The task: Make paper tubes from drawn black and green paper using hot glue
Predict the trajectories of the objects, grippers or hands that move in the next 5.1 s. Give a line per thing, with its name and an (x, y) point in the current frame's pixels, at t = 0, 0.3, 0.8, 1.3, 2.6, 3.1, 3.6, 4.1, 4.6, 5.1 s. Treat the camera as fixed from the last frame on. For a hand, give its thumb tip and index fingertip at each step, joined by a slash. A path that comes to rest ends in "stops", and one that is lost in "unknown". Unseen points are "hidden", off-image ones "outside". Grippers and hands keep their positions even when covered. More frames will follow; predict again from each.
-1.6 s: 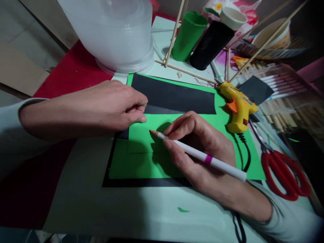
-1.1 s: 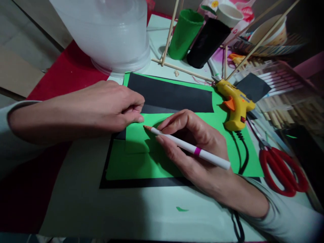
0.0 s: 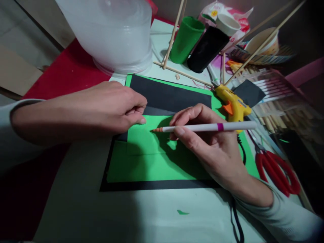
white marker with purple band: (204, 128) (200, 128) (194, 132) (205, 134) (245, 148) (243, 129) (214, 125) (201, 137) (199, 137) (198, 138)
right hand: (172, 126)/(181, 129) (166, 129)/(179, 134) (159, 135)/(172, 137) (166, 128)/(183, 134) (197, 139)/(208, 149) (207, 122)/(217, 126) (186, 127)/(194, 127) (175, 138)/(182, 138) (173, 139)/(181, 140) (172, 140)/(178, 141)

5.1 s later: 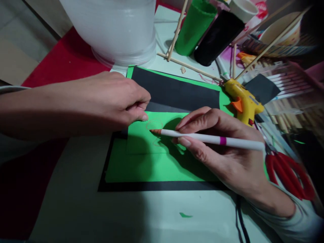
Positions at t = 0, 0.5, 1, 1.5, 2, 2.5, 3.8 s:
white marker with purple band: (207, 138) (207, 140) (207, 140) (208, 141) (209, 141) (210, 142) (195, 143)
right hand: (177, 139)/(184, 141) (176, 141)/(184, 141) (175, 141)/(184, 141) (176, 142)/(185, 142) (177, 141)/(184, 142) (177, 143)/(186, 143) (171, 148)/(175, 144)

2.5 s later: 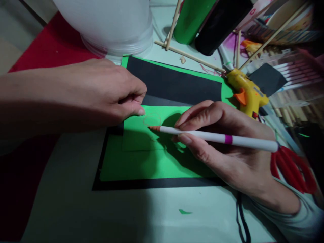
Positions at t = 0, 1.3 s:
white marker with purple band: (212, 137) (196, 138)
right hand: (176, 138)/(186, 139) (169, 143)/(173, 139)

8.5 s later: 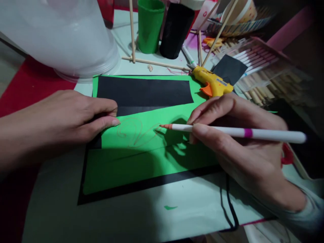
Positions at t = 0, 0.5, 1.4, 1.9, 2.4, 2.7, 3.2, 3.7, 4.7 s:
white marker with purple band: (230, 132) (221, 109) (201, 126) (162, 143) (157, 142) (158, 141) (159, 139) (153, 139) (160, 130)
left hand: (121, 122)/(100, 125) (124, 119)/(106, 125) (109, 112)/(105, 121) (111, 113)/(103, 122) (111, 111)/(104, 121) (111, 113)/(104, 119) stops
right hand: (192, 128)/(202, 139) (195, 109)/(194, 113) (180, 123)/(178, 119) (142, 142)/(145, 140) (138, 142)/(141, 142) (137, 142)/(141, 141) (138, 138)/(143, 139) (134, 139)/(136, 141) (139, 128)/(145, 130)

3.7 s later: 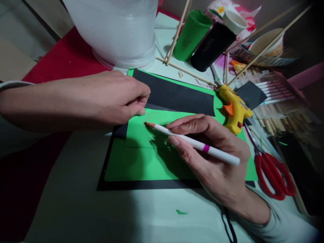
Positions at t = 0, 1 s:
white marker with purple band: (193, 143) (196, 135)
right hand: (169, 138)/(175, 140) (175, 129)/(181, 132)

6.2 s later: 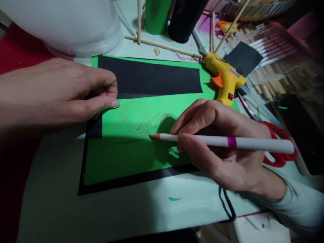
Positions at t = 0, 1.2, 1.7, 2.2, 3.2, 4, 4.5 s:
white marker with purple band: (217, 141) (227, 136) (229, 139) (259, 92) (230, 78) (257, 152) (262, 130)
right hand: (181, 137)/(186, 150) (185, 127)/(203, 143) (186, 130)/(208, 146) (226, 87)/(235, 87) (229, 89)/(207, 87) unknown

